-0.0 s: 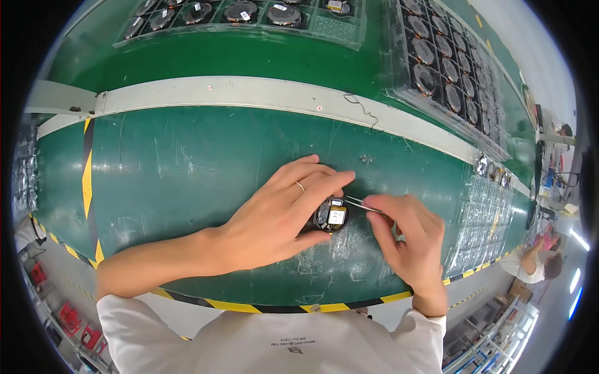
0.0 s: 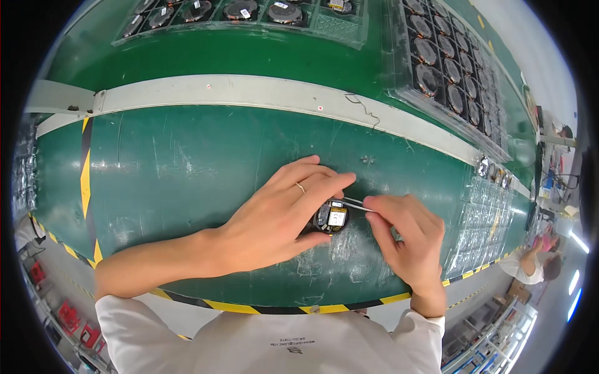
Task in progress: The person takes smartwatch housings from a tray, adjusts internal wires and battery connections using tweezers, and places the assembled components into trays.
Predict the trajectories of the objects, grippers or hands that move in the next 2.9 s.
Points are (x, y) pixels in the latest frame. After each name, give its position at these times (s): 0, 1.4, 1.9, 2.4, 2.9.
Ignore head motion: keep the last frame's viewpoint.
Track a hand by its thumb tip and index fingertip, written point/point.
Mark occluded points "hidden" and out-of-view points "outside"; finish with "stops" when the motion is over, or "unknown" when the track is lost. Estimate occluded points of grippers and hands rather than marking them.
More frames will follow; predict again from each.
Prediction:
metal tweezers: (360, 206) (349, 212) (347, 214) (346, 217) (345, 219)
right hand: (372, 216)/(370, 201) (365, 222)/(360, 203) (363, 233)/(356, 211) (363, 227)/(356, 208) (364, 226)/(356, 216)

